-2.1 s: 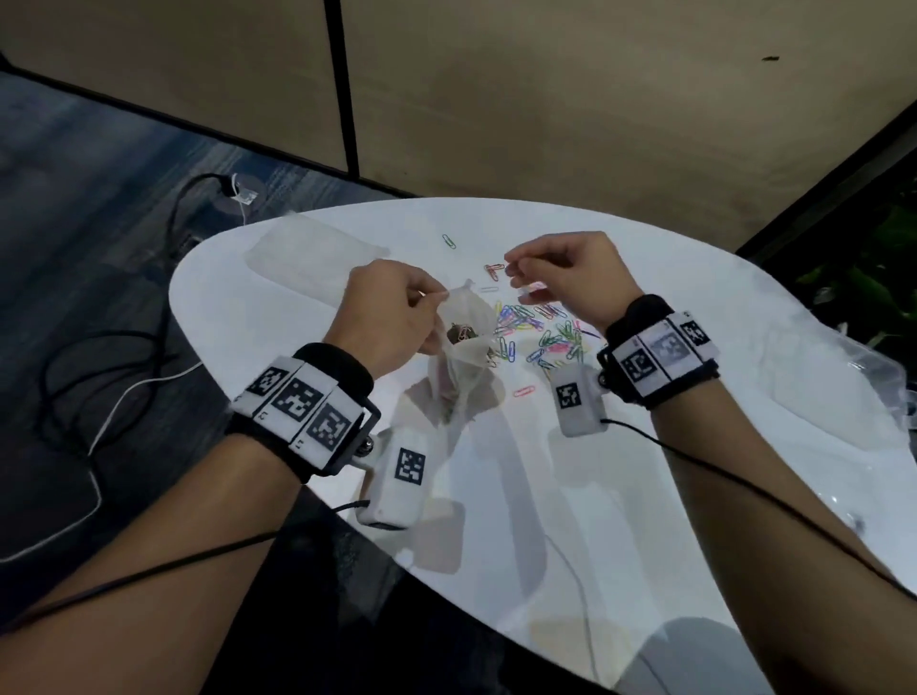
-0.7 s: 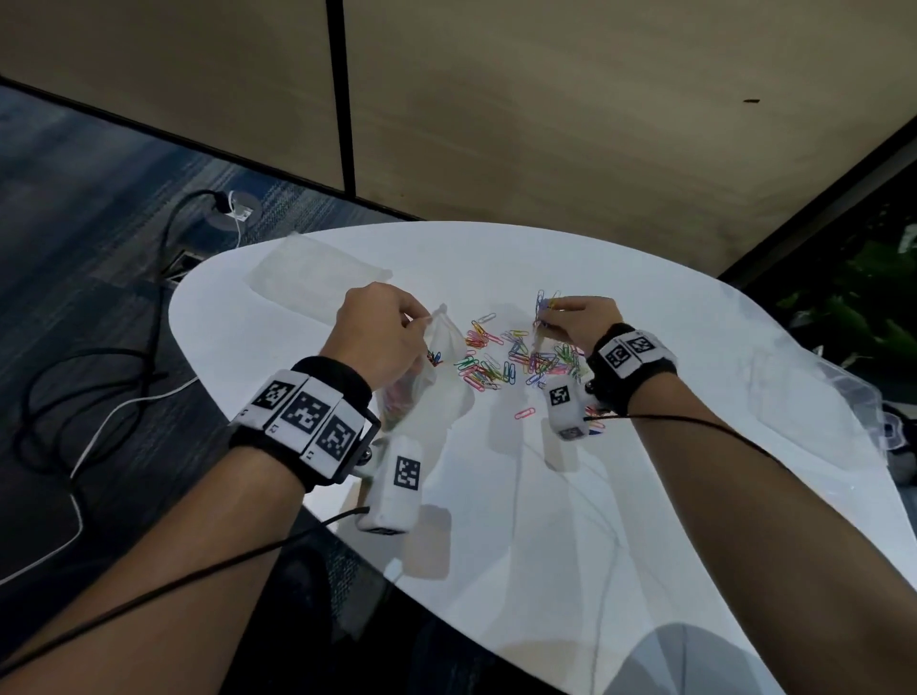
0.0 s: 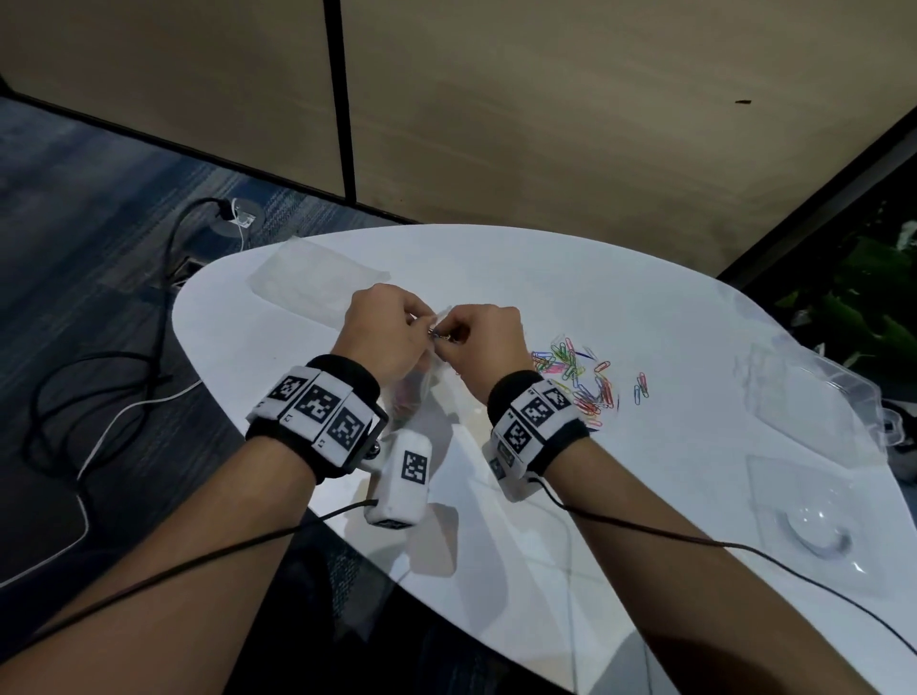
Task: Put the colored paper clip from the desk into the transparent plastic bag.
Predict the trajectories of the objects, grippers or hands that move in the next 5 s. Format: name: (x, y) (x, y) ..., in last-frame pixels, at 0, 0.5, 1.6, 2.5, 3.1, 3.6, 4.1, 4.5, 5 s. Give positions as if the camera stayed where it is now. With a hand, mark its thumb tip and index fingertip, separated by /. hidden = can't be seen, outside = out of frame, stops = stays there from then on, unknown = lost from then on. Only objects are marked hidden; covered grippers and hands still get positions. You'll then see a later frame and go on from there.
transparent plastic bag with paper clips: (418, 375) (410, 380) (423, 366) (414, 380) (405, 373) (460, 402) (466, 387) (441, 394) (344, 353)
bunch of colored paper clips: (576, 375) (576, 375) (525, 376) (574, 369) (574, 369) (531, 368) (572, 374) stops
left hand: (429, 316)/(436, 321) (409, 318)/(422, 322) (418, 318)/(425, 325) (422, 321)/(429, 323) (388, 327)/(395, 335) (447, 371)/(454, 386) (458, 363)/(468, 373) (425, 360)/(438, 365) (311, 312)/(322, 313)
right hand: (439, 338)/(435, 337) (434, 342)/(415, 349) (518, 329)/(518, 323) (435, 341)/(426, 347) (477, 387)/(464, 366) (535, 374)/(525, 376) (485, 366)/(481, 363) (460, 386)/(439, 392) (406, 350)/(381, 319)

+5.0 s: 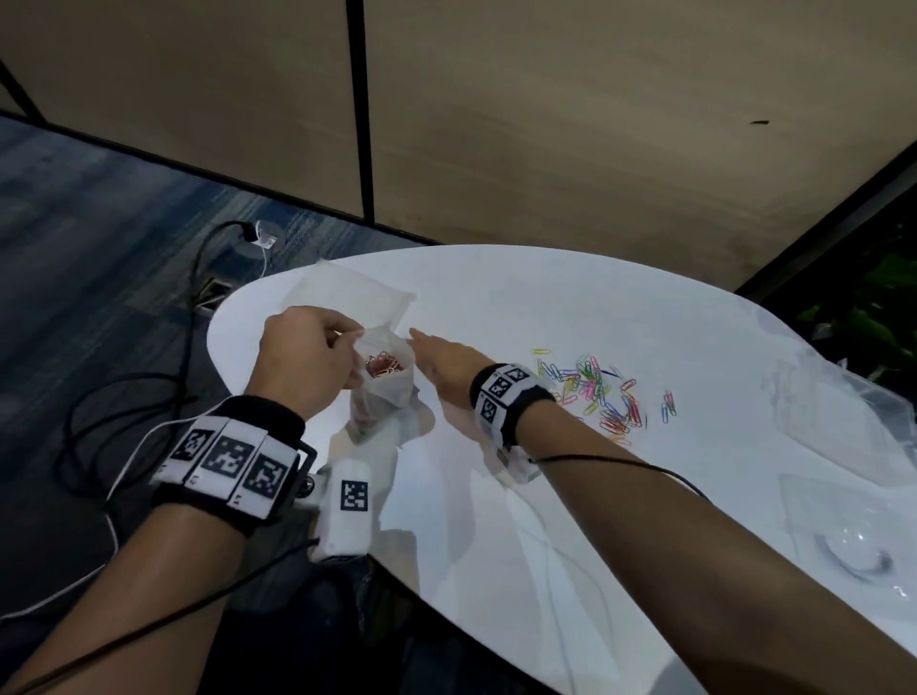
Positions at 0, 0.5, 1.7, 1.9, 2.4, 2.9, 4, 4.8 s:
transparent plastic bag with paper clips: (381, 377) (413, 385) (512, 411) (511, 410) (512, 414) (514, 414) (466, 398) (494, 399)
bunch of colored paper clips: (596, 390) (596, 390) (596, 390) (596, 390) (591, 398) (606, 387) (549, 410) (576, 419)
left hand: (349, 336)/(360, 338) (404, 343)/(414, 347) (517, 369)/(520, 378) (514, 371)/(517, 382) (514, 374)/(517, 384) (511, 375)/(519, 385) (456, 349)/(463, 351) (487, 360)/(494, 368)
right hand: (435, 371)/(409, 340) (545, 425)/(530, 383) (642, 385)/(635, 374) (650, 417)/(642, 405) (606, 427)/(591, 425) (566, 397)/(556, 384) (548, 391)/(531, 354) (553, 353)/(546, 350)

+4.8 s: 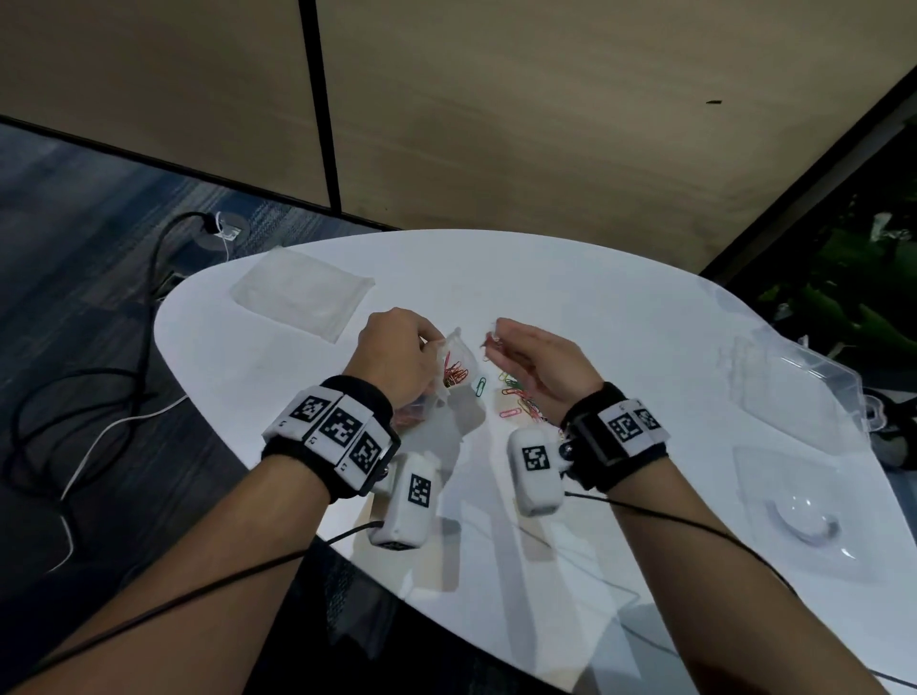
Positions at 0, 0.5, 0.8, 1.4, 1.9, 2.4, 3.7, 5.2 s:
transparent plastic bag with paper clips: (444, 378) (424, 377) (413, 376) (434, 378) (443, 380) (435, 385) (438, 376) (441, 380)
bunch of colored paper clips: (516, 397) (516, 397) (524, 400) (537, 405) (471, 357) (449, 373) (549, 423) (521, 416)
left hand: (436, 339)/(444, 347) (420, 332)/(430, 335) (402, 328)/(411, 330) (433, 333)/(439, 337) (441, 340)/(448, 345) (431, 336)/(444, 341) (433, 336)/(440, 344) (438, 340)/(440, 348)
right hand: (503, 330)/(497, 328) (515, 310)/(499, 311) (499, 374)/(496, 349) (553, 383)/(546, 380) (468, 352)/(471, 344) (466, 363)/(444, 363) (532, 367)/(532, 356) (538, 470)/(510, 411)

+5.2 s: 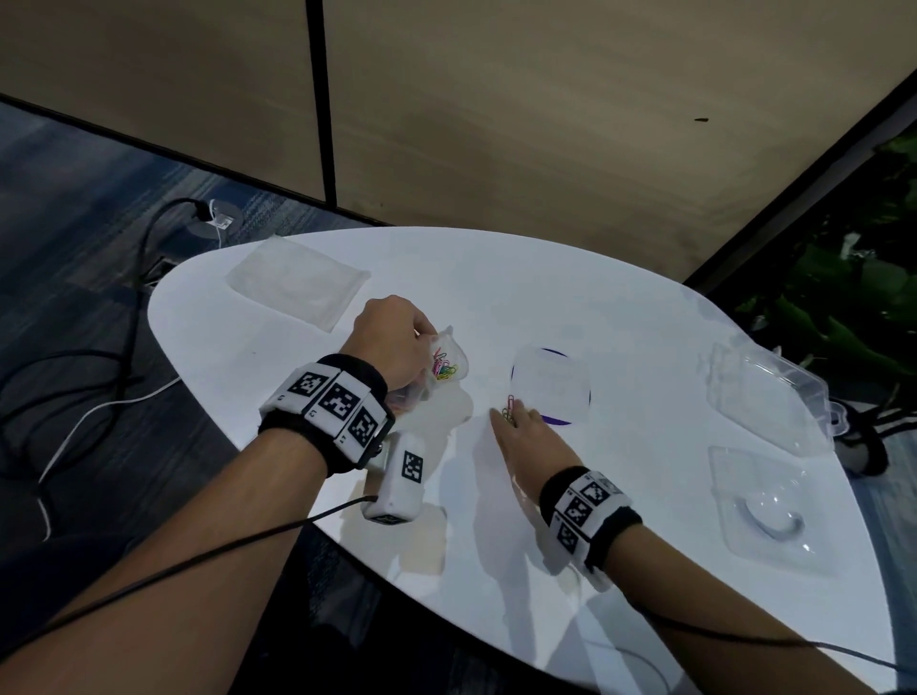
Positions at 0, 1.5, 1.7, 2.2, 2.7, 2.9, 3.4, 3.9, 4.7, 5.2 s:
transparent plastic bag with paper clips: (436, 370) (439, 386) (437, 389) (451, 371) (453, 373) (454, 376) (462, 387) (508, 409) (497, 406) (495, 408)
bunch of colored paper clips: (510, 410) hidden hidden (531, 427) (536, 440) (537, 446) (542, 459) (550, 368) (569, 441) (556, 443)
left hand: (434, 331)/(436, 339) (444, 335)/(459, 342) (445, 336)/(459, 342) (443, 334)/(452, 339) (439, 335)/(451, 341) (441, 338)/(451, 343) (457, 344)/(467, 347) (519, 373)/(528, 380) (499, 362)/(506, 368) (496, 363)/(504, 368)
right hand: (524, 462)/(499, 405) (469, 355)/(454, 361) (480, 367)/(462, 383) (550, 422)/(539, 399) (554, 515)/(524, 463) (553, 515)/(537, 496) (553, 463)/(553, 464) (557, 367)/(557, 361) (586, 444)/(570, 428) (566, 448)/(563, 445)

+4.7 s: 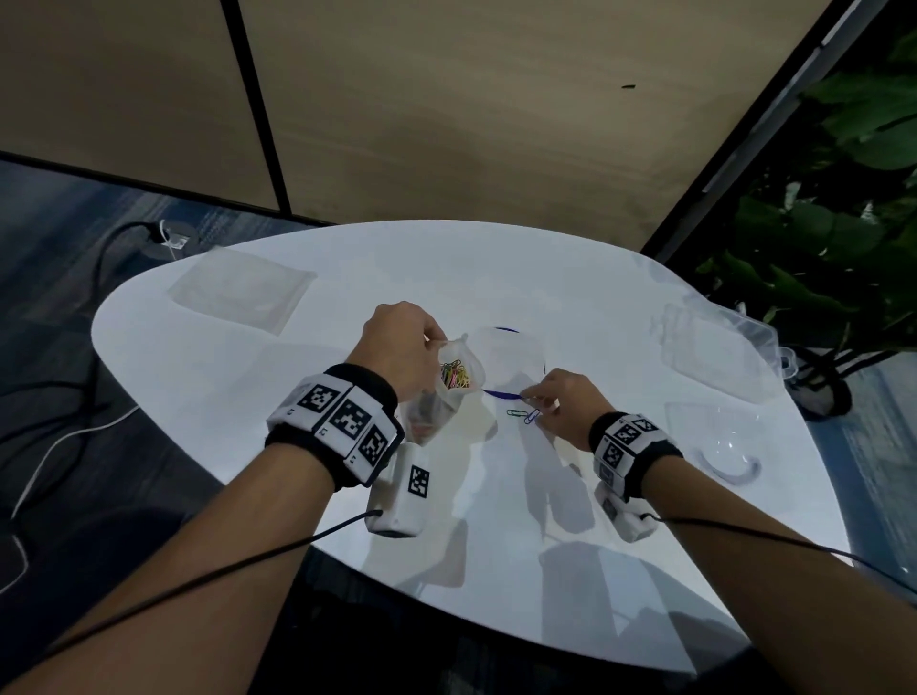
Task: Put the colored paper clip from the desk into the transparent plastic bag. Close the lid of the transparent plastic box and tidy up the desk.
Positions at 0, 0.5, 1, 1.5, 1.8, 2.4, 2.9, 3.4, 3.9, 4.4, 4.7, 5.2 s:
transparent plastic bag with paper clips: (444, 387) (444, 389) (446, 391) (443, 395) (450, 398) (440, 470) (431, 432) (446, 408) stops
bunch of colored paper clips: (526, 414) (513, 418) (516, 436) (460, 377) (457, 394) (439, 480) (430, 444) (433, 438) (433, 438) (433, 438) hidden hidden
empty flat translucent plastic bag: (241, 289) (241, 289) (241, 289) (241, 289) (241, 289) (241, 289) (241, 289) (241, 289) (360, 306) (457, 330) (576, 341) (606, 436)
transparent plastic box: (721, 348) (721, 348) (721, 348) (721, 348) (721, 348) (721, 348) (721, 348) (721, 348) (706, 348) (616, 397) (593, 421) (599, 421)
transparent lid with round dome: (726, 450) (726, 450) (726, 450) (726, 450) (726, 450) (726, 450) (726, 450) (726, 450) (726, 450) (726, 450) (723, 462) (718, 484)
left hand: (434, 343)/(443, 348) (432, 344)/(442, 348) (435, 347)/(443, 351) (444, 347)/(454, 353) (440, 343)/(459, 358) (464, 392)/(459, 395) (403, 365)/(397, 371) (328, 317)/(331, 312) (340, 317)/(360, 305) (441, 339)/(439, 358) (532, 355)/(581, 335) (587, 427)/(596, 424)
right hand: (540, 415)/(524, 402) (521, 421)/(518, 418) (530, 440)/(529, 440) (463, 358)/(465, 368) (485, 389)/(469, 369) (459, 405)/(462, 418) (484, 383)/(495, 392) (623, 358)/(628, 344) (674, 377)/(664, 364) (584, 455)/(571, 415) (685, 429)/(660, 416) (712, 504)/(781, 473)

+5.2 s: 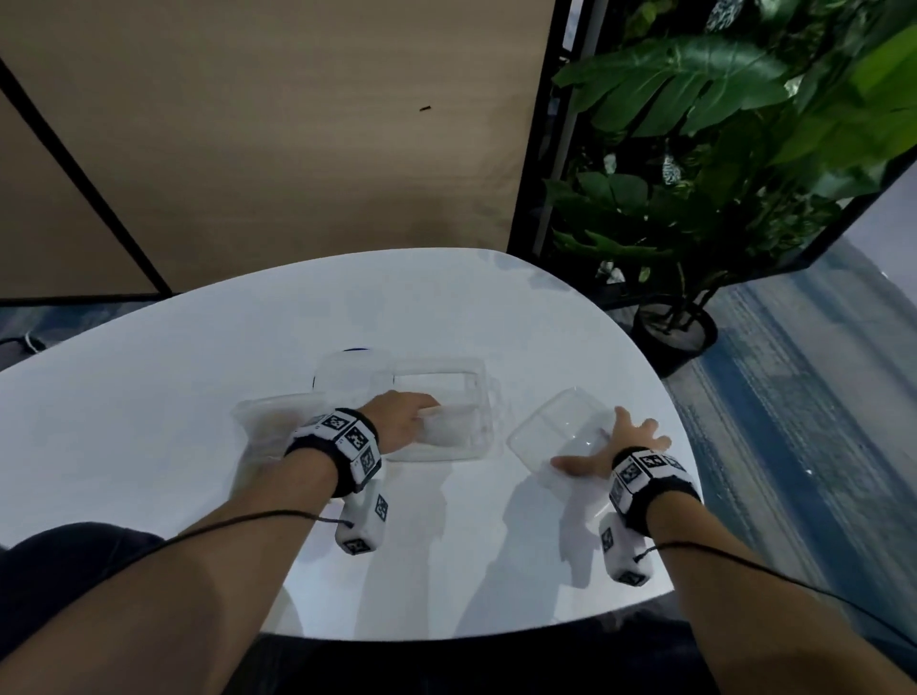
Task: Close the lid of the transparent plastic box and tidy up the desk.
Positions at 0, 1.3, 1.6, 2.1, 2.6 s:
transparent plastic box: (437, 408) (437, 408) (437, 408) (403, 460) (385, 461)
transparent lid with round dome: (570, 440) (439, 402) (446, 408) (404, 451) (388, 453)
left hand: (422, 421)/(438, 415) (385, 383)/(384, 375) (401, 413)/(390, 380) (344, 454)/(331, 430) (328, 449)/(329, 440)
right hand: (556, 460)/(621, 415) (490, 405)/(484, 382) (510, 400)/(499, 382) (457, 466)/(470, 427) (443, 456)/(445, 448)

